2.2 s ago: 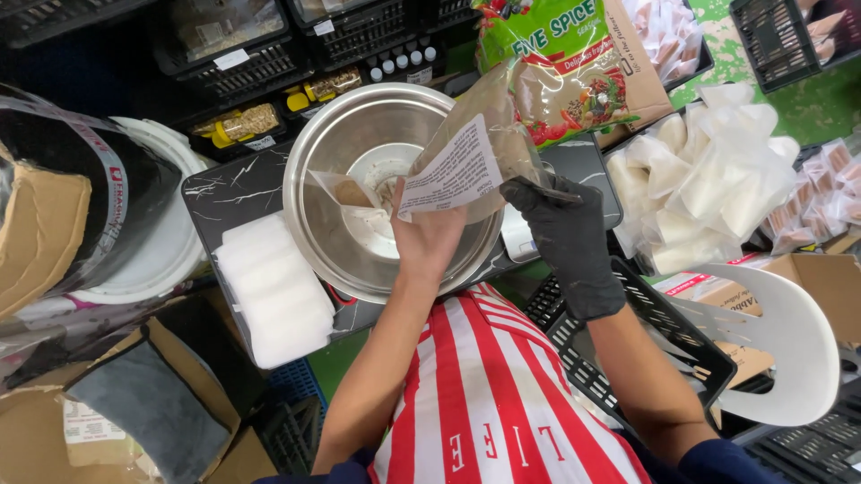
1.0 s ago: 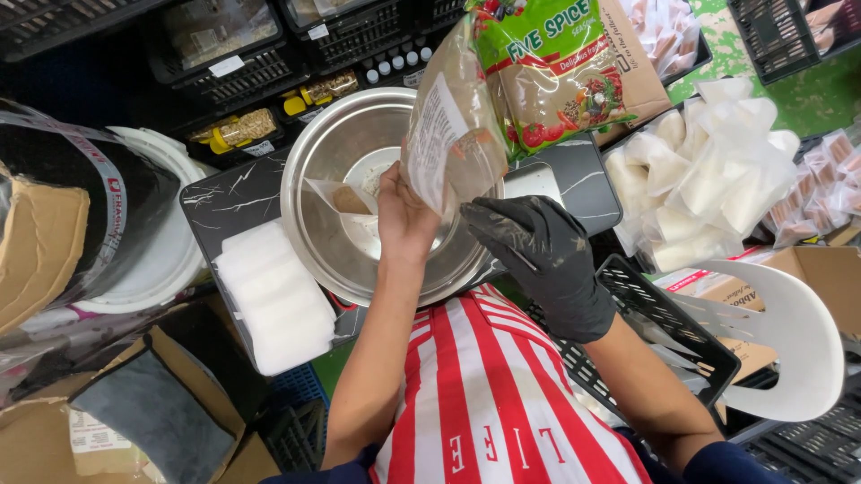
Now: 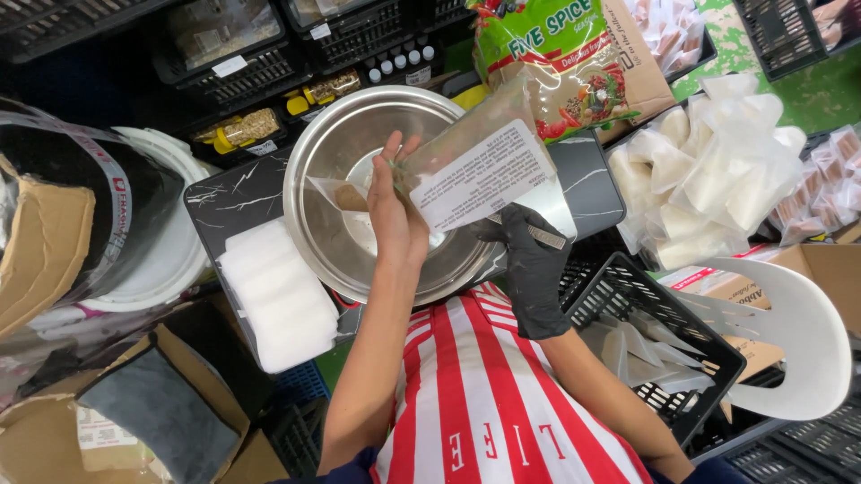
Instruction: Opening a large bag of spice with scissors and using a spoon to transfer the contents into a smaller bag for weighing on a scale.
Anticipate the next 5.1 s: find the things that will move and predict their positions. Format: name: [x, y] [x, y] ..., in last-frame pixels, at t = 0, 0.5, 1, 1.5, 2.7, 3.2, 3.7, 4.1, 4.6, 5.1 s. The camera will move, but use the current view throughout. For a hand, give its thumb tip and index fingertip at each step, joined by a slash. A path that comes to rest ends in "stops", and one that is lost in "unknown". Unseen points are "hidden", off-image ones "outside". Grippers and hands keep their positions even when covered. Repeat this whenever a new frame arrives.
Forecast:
large clear spice bag with white label: [478, 161] [472, 175] [467, 175] [441, 121] [482, 169] [398, 111] [447, 154] [503, 189] [522, 194] [444, 111]
metal spoon: [504, 221] [517, 223] [517, 223] [492, 211] [544, 237] [510, 234] [527, 243] [587, 259] [605, 264] [534, 228]
left hand: [376, 158]/[396, 135] [389, 152]/[402, 130] [390, 147]/[394, 115] [354, 157]/[374, 139] [368, 128]/[409, 115] [347, 140]/[384, 123] [339, 116]/[374, 111] [359, 113]/[403, 126] [378, 118]/[423, 128] [307, 80]/[352, 83]
right hand: [497, 202]/[494, 210] [498, 186]/[499, 190] [492, 188]/[495, 187] [503, 202]/[498, 199] [523, 207]/[535, 201] [538, 220]/[540, 227] [539, 222]/[548, 232] [563, 229]/[559, 222] [559, 227]/[556, 227] [561, 218]/[541, 217]

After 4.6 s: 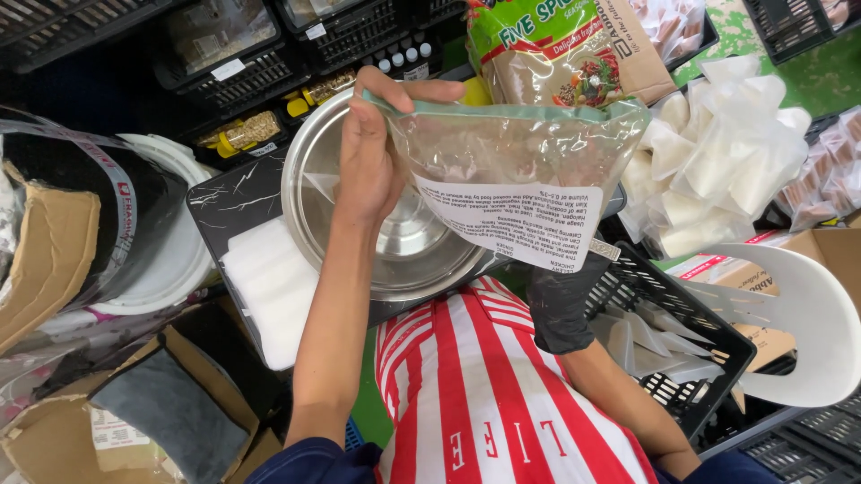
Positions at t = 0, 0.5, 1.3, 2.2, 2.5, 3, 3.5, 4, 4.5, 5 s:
large clear spice bag with white label: [509, 175] [431, 96] [473, 91] [400, 61] [402, 74] [375, 111] [400, 211] [390, 216] stops
metal spoon: [600, 247] [526, 213] [525, 205] [512, 199] [517, 202] [563, 231] [558, 228] [471, 204] [394, 207] [442, 195]
small clear plastic bag of spice: [323, 186] [323, 186] [323, 186] [323, 186] [323, 186] [323, 186] [323, 186] [328, 195] [359, 186] [345, 183]
left hand: [358, 101]/[406, 111] [290, 68]/[335, 71] [342, 52]/[356, 64] [300, 65]/[340, 25] [297, 97]/[348, 54] [382, 169]/[380, 177] [425, 250]/[388, 235] [393, 196]/[302, 168] [414, 192]/[337, 155] [399, 192]/[305, 161]
right hand: [552, 212]/[550, 212] [552, 201]/[533, 201] [552, 195]/[534, 193] [549, 197]/[533, 193] [554, 197]/[537, 193] [608, 234]/[603, 242] [597, 223]/[590, 231] [502, 199]/[491, 199] [399, 235]/[393, 217] [444, 201]/[444, 201]

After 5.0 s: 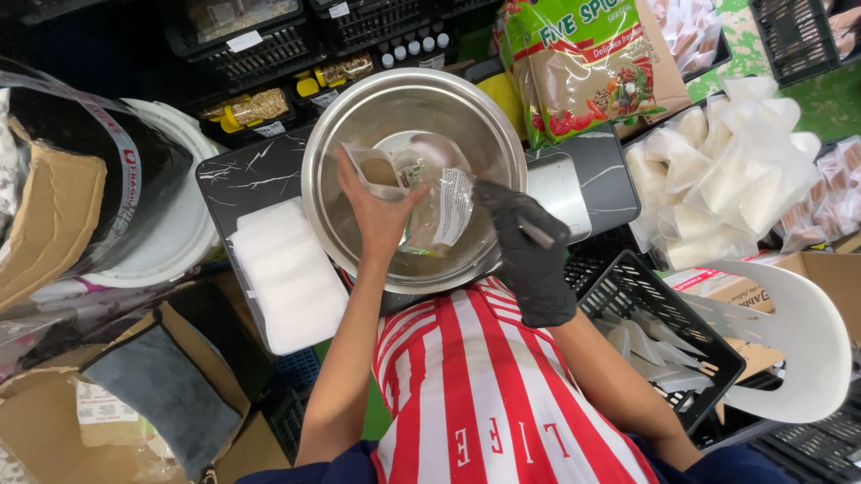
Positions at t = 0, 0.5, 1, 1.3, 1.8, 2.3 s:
large clear spice bag with white label: [439, 211] [450, 201] [472, 197] [447, 215] [275, 358] outside
metal spoon: [482, 192] [554, 185] [561, 183] [545, 188] [517, 208] [474, 215]
left hand: [429, 185]/[335, 146] [443, 228]/[411, 205] [444, 231]/[437, 205] [432, 237]/[443, 218] [297, 347]/[283, 309] outside
right hand: [484, 199]/[484, 199] [572, 189]/[561, 177] [582, 186]/[567, 175] [568, 191]/[556, 180] [537, 215]/[532, 204] [488, 222]/[491, 213]

